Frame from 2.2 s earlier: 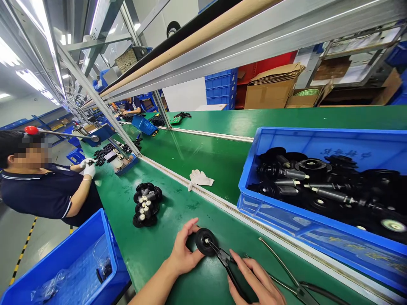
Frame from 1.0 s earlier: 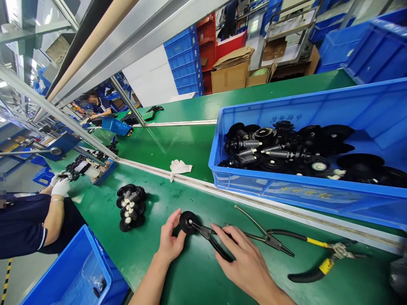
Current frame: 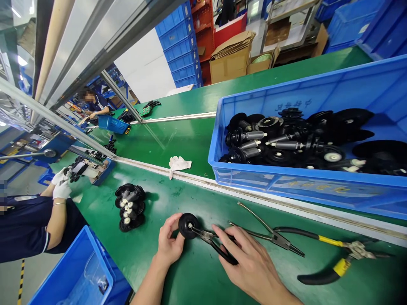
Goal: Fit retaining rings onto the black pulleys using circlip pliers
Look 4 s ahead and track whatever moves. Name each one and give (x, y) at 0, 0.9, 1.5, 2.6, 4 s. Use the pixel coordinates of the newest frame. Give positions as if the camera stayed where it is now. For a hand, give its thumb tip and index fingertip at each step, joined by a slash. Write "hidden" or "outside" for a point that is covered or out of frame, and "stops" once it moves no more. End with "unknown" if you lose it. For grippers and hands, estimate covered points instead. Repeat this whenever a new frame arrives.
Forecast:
black-handled circlip pliers: (213, 241) (213, 246) (208, 248) (209, 246) (210, 242)
left hand: (185, 228)/(181, 215) (184, 229)/(179, 218) (183, 225)/(171, 214) (185, 224)/(175, 211) (188, 225)/(179, 207)
right hand: (229, 244)/(212, 225) (231, 248)/(211, 230) (221, 254)/(209, 234) (222, 252)/(209, 231) (221, 249)/(210, 228)

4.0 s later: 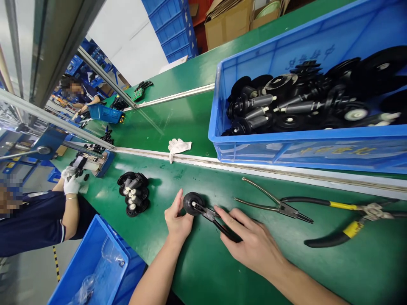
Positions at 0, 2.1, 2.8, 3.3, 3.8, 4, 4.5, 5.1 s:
black-handled circlip pliers: (216, 219) hidden hidden hidden (208, 196) (218, 199) (228, 195) (219, 194)
small bunch of metal retaining rings: hidden hidden hidden hidden hidden outside (190, 215) (193, 219)

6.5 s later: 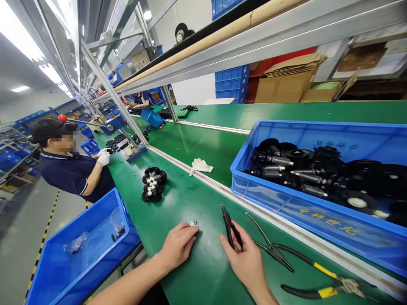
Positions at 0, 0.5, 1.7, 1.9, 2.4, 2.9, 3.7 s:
black-handled circlip pliers: (229, 227) (230, 226) (223, 223) (223, 224) (219, 222) (216, 225) (217, 232)
left hand: (193, 237)/(201, 229) (189, 274)/(193, 264) (164, 255)/(148, 253) (158, 259)/(147, 255) unknown
right hand: (222, 236)/(228, 223) (222, 238)/(229, 223) (219, 232)/(221, 217) (219, 231)/(221, 218) (213, 227)/(218, 218) (218, 238)/(218, 218) (222, 237)/(220, 223)

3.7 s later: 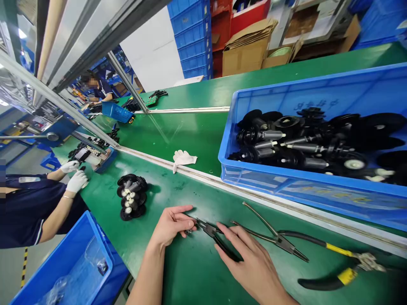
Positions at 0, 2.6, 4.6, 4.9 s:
left hand: (197, 224)/(194, 208) (195, 221)/(194, 211) (136, 189)/(135, 175) (135, 183)/(130, 172)

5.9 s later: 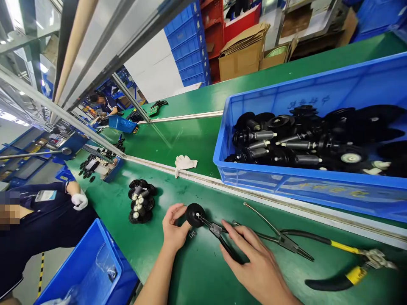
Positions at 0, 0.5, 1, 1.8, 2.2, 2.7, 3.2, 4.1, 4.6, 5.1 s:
black-handled circlip pliers: (220, 235) (221, 238) (220, 237) (217, 242) (217, 242) (218, 244) (216, 243) (217, 243) (219, 241) (219, 239)
black pulley with white shaft: (195, 215) (197, 219) (197, 219) (194, 223) (195, 223) (196, 222) (195, 221) (199, 222) (202, 222) (202, 221)
single metal retaining ring: (198, 215) (199, 219) (200, 219) (196, 224) (196, 224) (197, 223) (196, 223) (199, 224) stops
left hand: (195, 217)/(183, 207) (197, 222)/(184, 204) (195, 223)/(185, 205) (190, 223)/(187, 211) (194, 222)/(186, 201) (192, 220)/(186, 205) (193, 220)/(189, 205) (196, 220)/(193, 205) stops
right hand: (228, 242)/(222, 221) (229, 243)/(221, 222) (231, 243)/(222, 223) (233, 251)/(217, 228) (234, 251)/(218, 230) (228, 250)/(217, 230) (225, 250)/(218, 229) stops

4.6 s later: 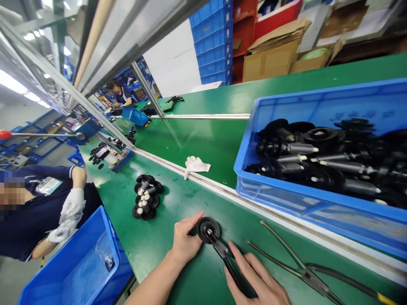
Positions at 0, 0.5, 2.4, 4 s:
black-handled circlip pliers: (225, 256) (226, 254) (228, 252) (241, 244)
black pulley with white shaft: (208, 230) (208, 230) (205, 228) (287, 150)
left hand: (205, 228)/(206, 214) (206, 230)/(203, 210) (204, 228)/(199, 208) (304, 143)/(240, 132)
right hand: (231, 269)/(226, 243) (229, 269)/(225, 242) (232, 266)/(228, 241) (235, 255)/(237, 229)

